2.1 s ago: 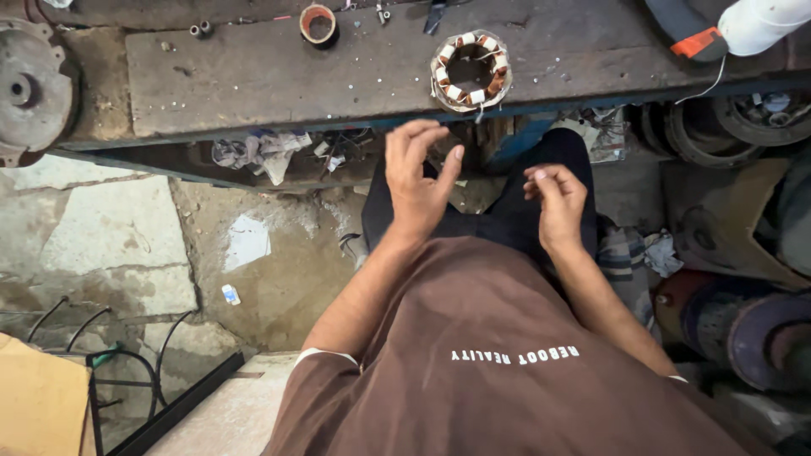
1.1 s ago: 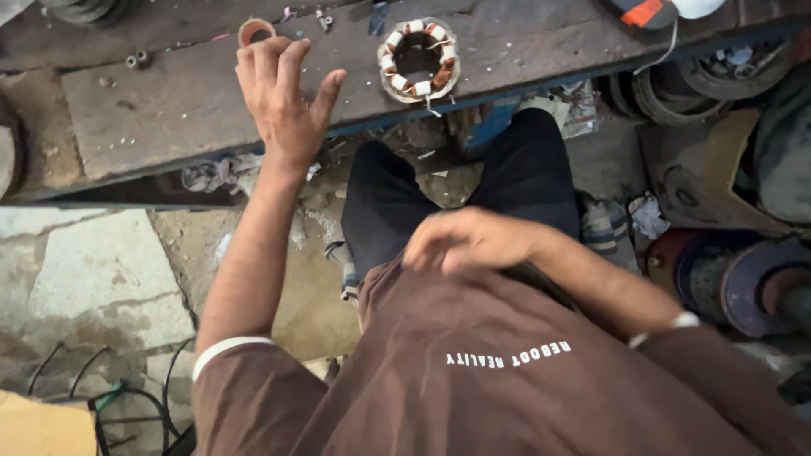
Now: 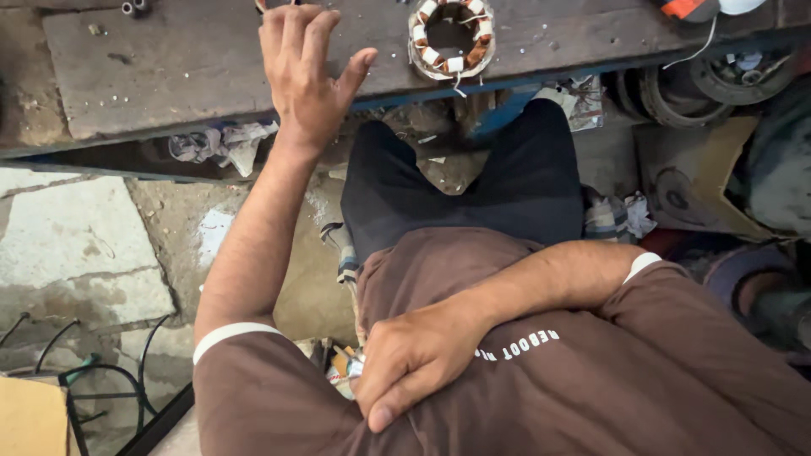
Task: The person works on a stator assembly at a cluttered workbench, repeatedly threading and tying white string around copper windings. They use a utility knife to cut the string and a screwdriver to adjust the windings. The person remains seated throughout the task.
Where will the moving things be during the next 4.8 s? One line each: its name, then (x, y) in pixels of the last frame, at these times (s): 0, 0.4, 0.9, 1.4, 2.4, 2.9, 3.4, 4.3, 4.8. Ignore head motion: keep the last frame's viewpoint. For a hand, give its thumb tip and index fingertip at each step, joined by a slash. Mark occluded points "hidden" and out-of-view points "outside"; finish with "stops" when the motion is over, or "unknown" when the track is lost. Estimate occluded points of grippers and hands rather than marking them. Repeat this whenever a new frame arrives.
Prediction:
orange and black utility knife: (684, 8) (684, 8) (684, 8) (684, 8) (684, 8) (684, 8) (684, 8) outside (631, 25)
short thin wire with white sleeve: (457, 87) (457, 87) (456, 96) (469, 108) (473, 73) (475, 55) (461, 45) (464, 54) (472, 31)
left hand: (378, 50)/(336, 18) (422, 126)/(404, 114) (465, 111)/(454, 100) (485, 132)/(479, 138) (503, 26)/(494, 22) (488, 12)/(481, 3) (443, 11)/outside (458, 10)/(456, 0) outside
right hand: (383, 428)/(396, 423) (509, 180)/(515, 182) (635, 36)/(662, 3) (646, 24)/outside (648, 22)/outside (652, 17)/outside (650, 17)/outside outside (654, 14)/(626, 12)

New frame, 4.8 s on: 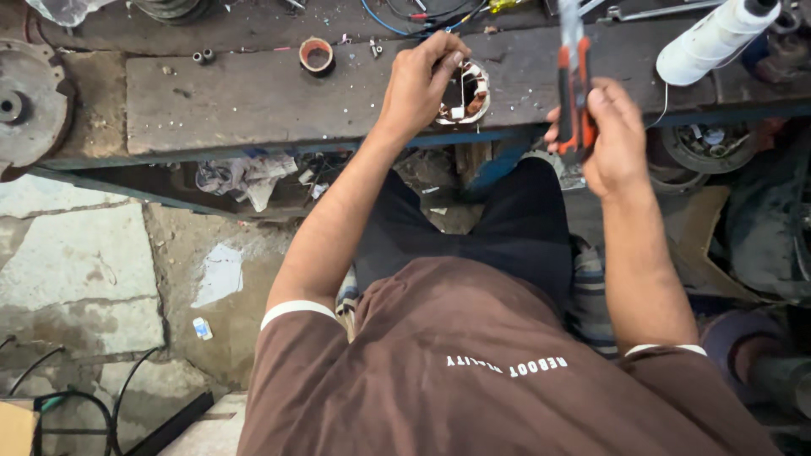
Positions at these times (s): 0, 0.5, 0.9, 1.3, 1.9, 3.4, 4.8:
orange and black utility knife: (574, 91) (524, 131) (519, 124) (505, 117) stops
left hand: (459, 55)/(459, 49) (456, 69)/(459, 66) (455, 68)/(459, 62) (457, 66)/(458, 62) (456, 67)/(459, 62) (447, 74)/(428, 85) (469, 26)/(460, 55)
right hand: (598, 91)/(579, 89) (523, 149)/(533, 116) (523, 145)/(528, 109) (516, 134)/(512, 101) (521, 139)/(521, 103) (524, 141)/(524, 102) (524, 134)/(519, 100)

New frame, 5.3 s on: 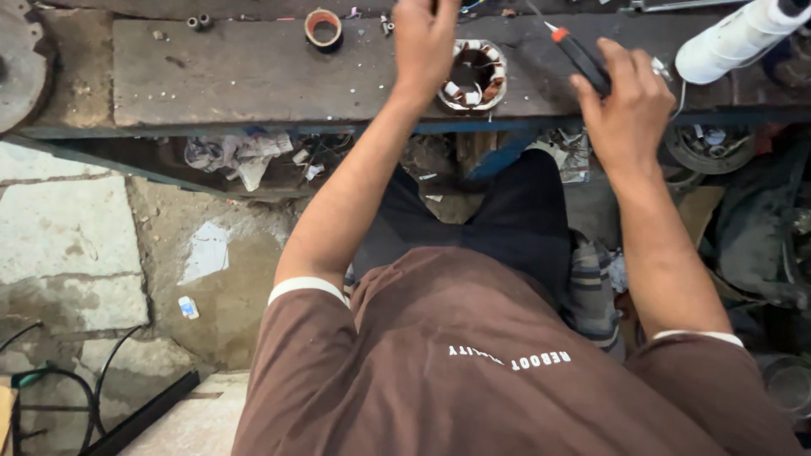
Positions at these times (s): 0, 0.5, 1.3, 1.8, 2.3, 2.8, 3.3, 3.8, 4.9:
left hand: outside/(441, 22) (442, 45)/(432, 19) (490, 120)/(499, 98) (490, 117)/(484, 96) (491, 125)/(494, 98) (485, 120)/(482, 98) (485, 123)/(474, 96) (483, 127)/(477, 103) (474, 130)/(476, 106)
right hand: (579, 80)/(603, 49) (590, 72)/(613, 52) (596, 72)/(608, 64) (600, 68)/(611, 63) (597, 68)/(609, 64) (599, 71)/(609, 66) (599, 71)/(609, 67) (598, 72)/(610, 68) (594, 77)/(609, 67)

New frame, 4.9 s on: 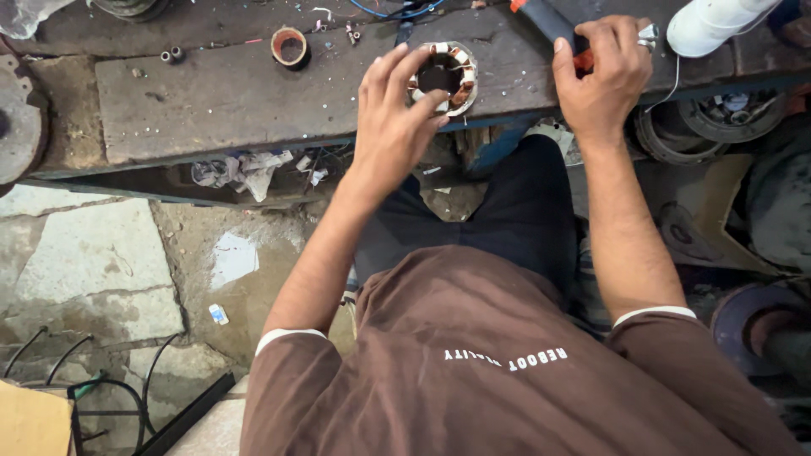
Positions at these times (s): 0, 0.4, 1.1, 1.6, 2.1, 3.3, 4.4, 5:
short thin wire with white sleeve: hidden hidden hidden hidden (491, 194) (387, 115) (431, 194) (469, 190)
left hand: (443, 123)/(440, 98) (445, 210)/(442, 204) (336, 12)/(328, 1) (427, 125)/(422, 122) (485, 184)/(483, 181) (376, 130)/(375, 120) (418, 198)/(415, 190) (452, 203)/(451, 194)
right hand: (568, 52)/(582, 39) (571, 54)/(579, 39) (574, 42)/(585, 34) (563, 47)/(582, 20) (491, 190)/(493, 187) (557, 74)/(579, 39) (531, 114)/(545, 101) (465, 197)/(461, 186)

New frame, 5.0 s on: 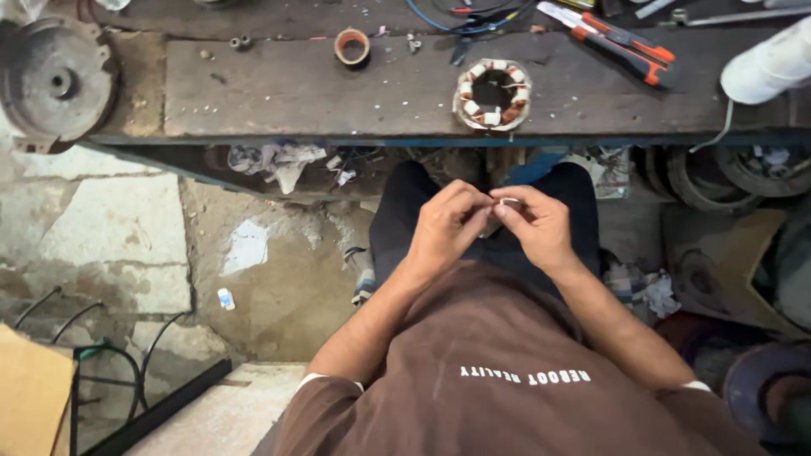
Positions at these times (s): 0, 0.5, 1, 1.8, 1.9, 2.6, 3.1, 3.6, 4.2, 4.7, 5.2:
orange and black utility knife: (618, 46) (618, 46) (618, 46) (611, 42) (610, 44) (481, 168) (471, 158) (458, 155) (444, 160) stops
short thin wire with white sleeve: (504, 200) (491, 205) (492, 199) (430, 117) (429, 120) (426, 116) (423, 116) (423, 117) (425, 117) (412, 129) (414, 124)
left hand: (488, 210)/(488, 202) (481, 213)/(482, 205) (486, 205)/(484, 199) (419, 129)/(419, 116) (419, 130)/(421, 117) (419, 136)/(416, 114) (417, 134)/(414, 114) (417, 135)/(414, 115) (420, 136)/(414, 117) (416, 145)/(406, 144) (411, 137)/(406, 137)
right hand: (497, 207)/(495, 196) (500, 203)/(502, 196) (503, 198)/(504, 196) (618, 73)/(648, 40) (623, 72)/(649, 44) (498, 194)/(497, 167) (486, 179)/(476, 158) (464, 181)/(465, 139) (456, 181)/(450, 142) stops

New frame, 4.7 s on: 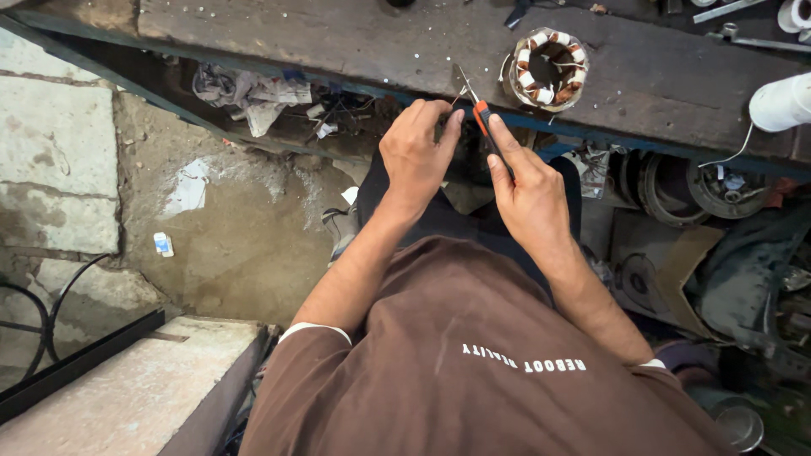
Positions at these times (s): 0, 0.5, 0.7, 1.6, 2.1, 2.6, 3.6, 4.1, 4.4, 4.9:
orange and black utility knife: (489, 129) (491, 131) (504, 126) (492, 133) (489, 132) (489, 127) (643, 72) (652, 69) stops
short thin wire with white sleeve: (460, 92) (464, 88) (463, 88) (468, 86) (467, 85) (469, 84) (493, 169) (534, 169) (534, 172) (536, 181)
left hand: (460, 112)/(450, 109) (456, 102)/(451, 101) (455, 97)/(446, 98) (460, 98)/(448, 98) (460, 98)/(447, 98) (460, 93)/(448, 97) (479, 182)/(487, 174) (513, 180)/(519, 173) (515, 181)/(519, 171) (527, 185)/(528, 183)
right hand: (492, 159)/(495, 115) (492, 160)/(496, 115) (500, 154)/(508, 110) (493, 160)/(500, 118) (490, 160)/(497, 116) (487, 154)/(496, 110) (622, 100)/(662, 65) (540, 174)/(545, 153) (542, 173)/(543, 165) (545, 176)/(543, 177)

